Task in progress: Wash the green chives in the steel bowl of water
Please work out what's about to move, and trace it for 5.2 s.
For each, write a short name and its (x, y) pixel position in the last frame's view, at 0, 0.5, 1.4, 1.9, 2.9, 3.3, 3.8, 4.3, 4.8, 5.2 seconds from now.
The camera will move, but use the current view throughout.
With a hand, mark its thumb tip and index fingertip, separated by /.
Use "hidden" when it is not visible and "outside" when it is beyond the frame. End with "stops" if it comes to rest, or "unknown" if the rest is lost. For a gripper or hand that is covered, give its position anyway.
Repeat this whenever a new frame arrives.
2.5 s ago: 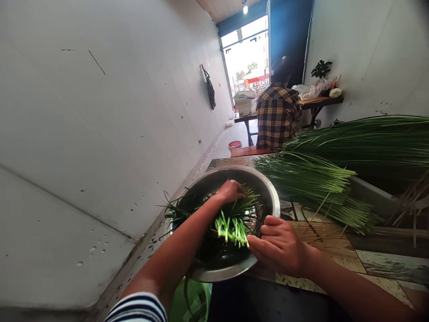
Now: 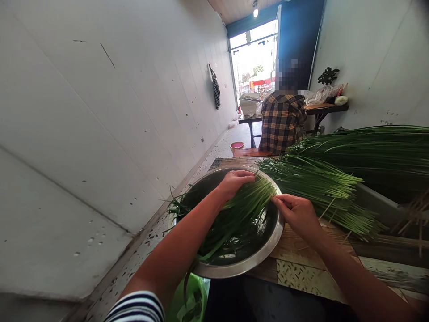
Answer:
bunch of green chives: (245, 204) (246, 204) (246, 204) (246, 204) (245, 204) (241, 204) (242, 206) (246, 203) (247, 209) (250, 230)
left hand: (257, 178)/(255, 176) (256, 177)/(254, 177) (257, 178)/(256, 178) (257, 178)/(256, 176) (257, 176)/(259, 178) (257, 177)/(258, 180) (263, 188)/(263, 190) (256, 172)/(259, 175) (248, 183)/(249, 180) (249, 198)/(250, 193)
right hand: (274, 198)/(270, 204) (274, 199)/(270, 204) (274, 199)/(270, 203) (274, 198)/(270, 204) (274, 198)/(269, 201) (271, 200)/(266, 204) (274, 201)/(271, 210) (276, 198)/(273, 207) (279, 221)/(279, 228) (280, 232)/(279, 234)

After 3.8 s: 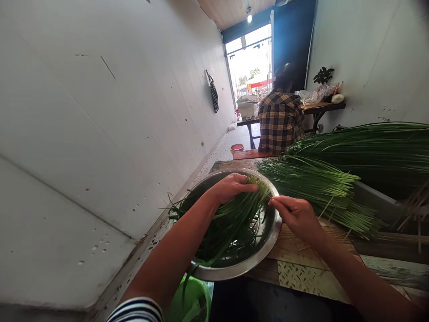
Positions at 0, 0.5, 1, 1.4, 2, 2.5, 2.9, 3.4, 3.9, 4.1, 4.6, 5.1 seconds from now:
bunch of green chives: (240, 208) (244, 205) (245, 211) (248, 232) (248, 207) stops
left hand: (259, 190)/(261, 192) (252, 174)/(256, 177) (246, 185)/(247, 182) (249, 199)/(250, 195) (244, 185)/(245, 184) (246, 180)/(245, 175) (249, 184)/(248, 181) (248, 182)/(246, 180) (251, 188)/(250, 184) (250, 184)/(249, 179) (250, 177)/(247, 176) (250, 178)/(248, 175)
right hand: (271, 202)/(269, 211) (273, 199)/(271, 208) (276, 221)/(277, 229) (278, 232)/(277, 235) (271, 193)/(268, 195) (273, 196)/(271, 196) (273, 195)/(271, 195) (273, 195)/(270, 193) (272, 196)/(268, 196) stops

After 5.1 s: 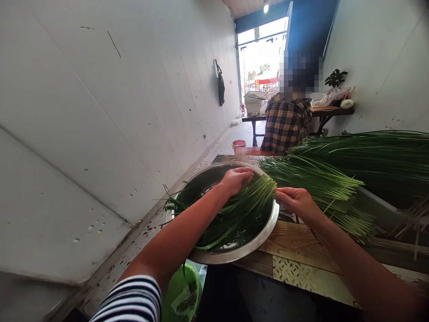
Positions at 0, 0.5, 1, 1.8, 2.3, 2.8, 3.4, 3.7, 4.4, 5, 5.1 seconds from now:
left hand: (253, 173)/(251, 170) (253, 173)/(252, 170) (255, 173)/(252, 170) (258, 175)/(255, 172) (242, 184)/(244, 182) (236, 194)/(237, 193) (244, 183)/(246, 180) (251, 178)/(251, 175) (250, 177)/(250, 176) (254, 183)/(254, 181) (253, 178)/(253, 176)
right hand: (274, 193)/(270, 195) (275, 192)/(271, 195) (275, 193)/(271, 195) (275, 193)/(269, 193) (273, 212)/(266, 209) (276, 196)/(271, 196) stops

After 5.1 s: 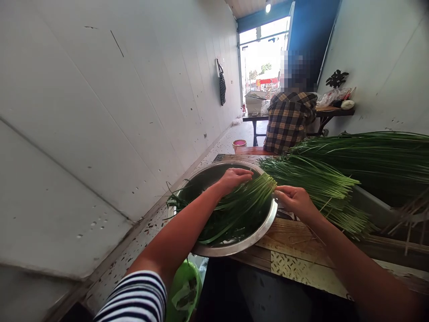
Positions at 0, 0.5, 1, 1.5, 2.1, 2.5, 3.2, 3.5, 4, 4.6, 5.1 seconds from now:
bunch of green chives: (248, 200) (248, 200) (248, 200) (248, 200) (247, 200) (248, 200) (248, 200) (245, 200) (239, 217) (247, 201) (247, 199)
left hand: (253, 177)/(252, 175) (252, 176)/(250, 174) (253, 175)/(251, 173) (254, 174)/(252, 171) (254, 173)/(253, 170) (253, 172)/(253, 170) (255, 178)/(260, 175) (246, 180)/(251, 178) (239, 193)/(242, 188) (249, 184)/(248, 182) (253, 174)/(252, 173)
right hand: (274, 192)/(269, 192) (273, 193)/(269, 193) (274, 192)/(269, 193) (274, 192)/(269, 194) (273, 192)/(269, 194) (274, 193)/(269, 194) (274, 192)/(268, 192) (272, 204)/(266, 204) (264, 227)/(255, 224) (273, 192)/(269, 193) (272, 191)/(269, 194)

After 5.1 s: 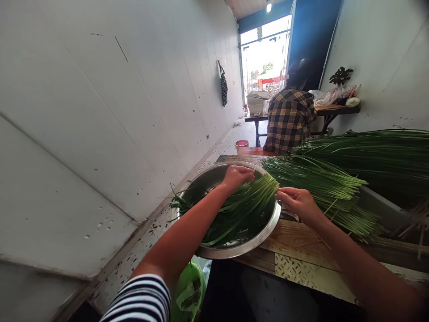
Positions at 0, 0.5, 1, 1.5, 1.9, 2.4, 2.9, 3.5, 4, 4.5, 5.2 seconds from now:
bunch of green chives: (250, 200) (250, 200) (250, 200) (251, 200) (251, 200) (242, 210) (245, 207) (249, 201) (249, 201) (250, 201) (248, 199)
left hand: (255, 175)/(255, 173) (256, 175)/(256, 172) (256, 173)/(256, 172) (256, 173)/(257, 171) (256, 175)/(258, 172) (255, 184)/(257, 180) (256, 184)/(256, 182) (255, 173)/(255, 171) (255, 174)/(256, 171) (257, 177)/(258, 174) (254, 178)/(253, 186)
right hand: (276, 192)/(272, 195) (276, 193)/(273, 195) (276, 194)/(272, 195) (276, 194)/(272, 195) (276, 193)/(271, 196) (268, 218)/(262, 216) (271, 209)/(265, 205) (276, 194)/(270, 195) stops

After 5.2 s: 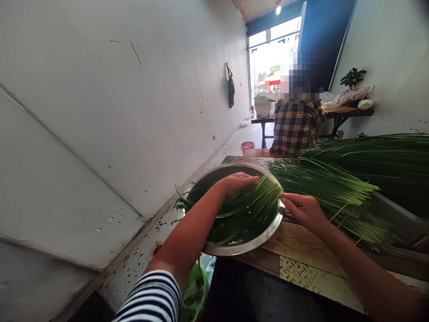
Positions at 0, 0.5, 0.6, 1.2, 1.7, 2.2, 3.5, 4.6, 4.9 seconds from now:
bunch of green chives: (253, 200) (255, 200) (256, 200) (256, 201) (257, 201) (257, 201) (257, 201) (246, 219) (254, 199)
left hand: (260, 180)/(259, 188) (254, 186)/(255, 184) (253, 187)/(253, 184) (264, 174)/(263, 174) (264, 173)/(262, 174) (265, 173)/(262, 174) (263, 179)/(266, 177) (255, 204)/(256, 202) (256, 181)/(256, 179)
right hand: (282, 200)/(276, 199) (283, 198)/(277, 197) (283, 198)/(277, 197) (284, 198)/(277, 197) (283, 198)/(276, 196) (283, 198)/(276, 196) (283, 197)/(276, 197) (271, 233)/(263, 229) (282, 202)/(275, 200)

